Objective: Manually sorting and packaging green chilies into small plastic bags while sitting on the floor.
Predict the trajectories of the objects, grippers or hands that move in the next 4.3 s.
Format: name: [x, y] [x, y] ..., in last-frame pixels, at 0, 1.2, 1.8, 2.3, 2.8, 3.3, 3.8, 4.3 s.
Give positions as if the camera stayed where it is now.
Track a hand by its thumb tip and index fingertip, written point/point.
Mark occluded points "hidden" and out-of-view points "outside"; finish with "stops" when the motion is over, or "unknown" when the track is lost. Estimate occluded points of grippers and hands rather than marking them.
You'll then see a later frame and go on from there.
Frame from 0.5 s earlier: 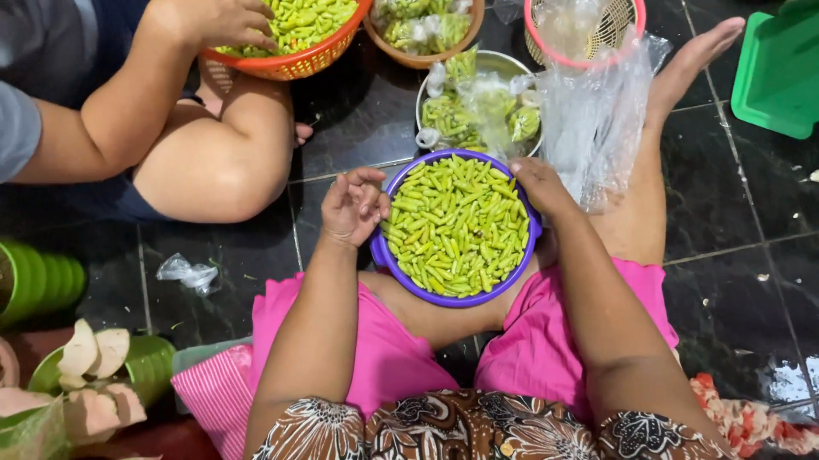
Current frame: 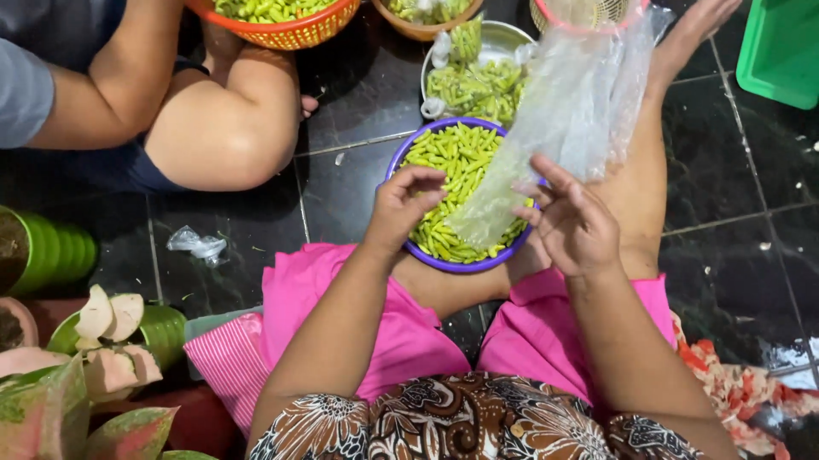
small clear plastic bag: [502, 185] [499, 165] [493, 178] [514, 225] [490, 197] [513, 194] [506, 183] [488, 181]
left hand: [440, 194]/[440, 170] [481, 212]/[478, 197] [504, 233]/[507, 239] [496, 242]/[487, 243] [471, 207]/[468, 215] [513, 252]/[506, 217] [479, 224]/[497, 183] [483, 213]/[489, 207]
right hand: [573, 187]/[537, 154] [502, 222]/[509, 212] [536, 212]/[533, 209] [531, 247]/[536, 253] [511, 243]/[524, 208] [521, 222]/[531, 237] [524, 209]/[533, 231] [505, 218]/[519, 218]

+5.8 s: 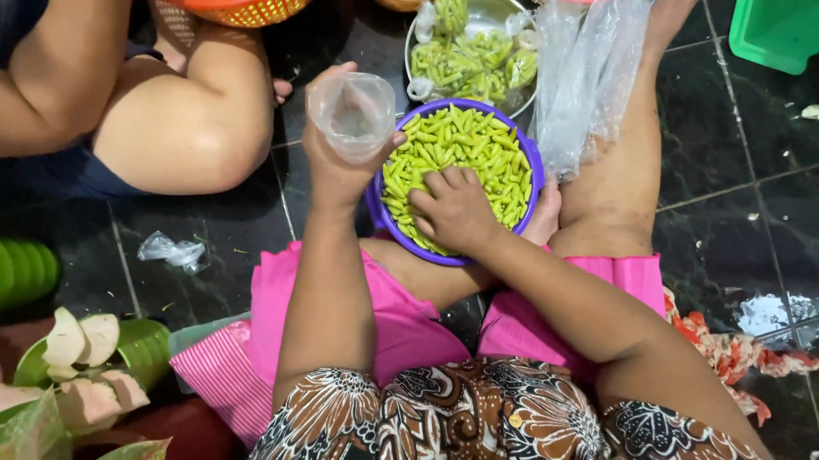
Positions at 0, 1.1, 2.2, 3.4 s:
small clear plastic bag: [352, 115] [460, 151] [478, 174] [469, 164]
handful of green chilies: [444, 204] [555, 130] [526, 144] [488, 155]
left hand: [403, 135]/[344, 70] [485, 187]/[464, 123] [507, 200]/[488, 139] [498, 178]/[478, 122]
right hand: [413, 213]/[419, 197] [588, 102]/[564, 73] [571, 112]/[561, 107] [487, 166]/[478, 128]

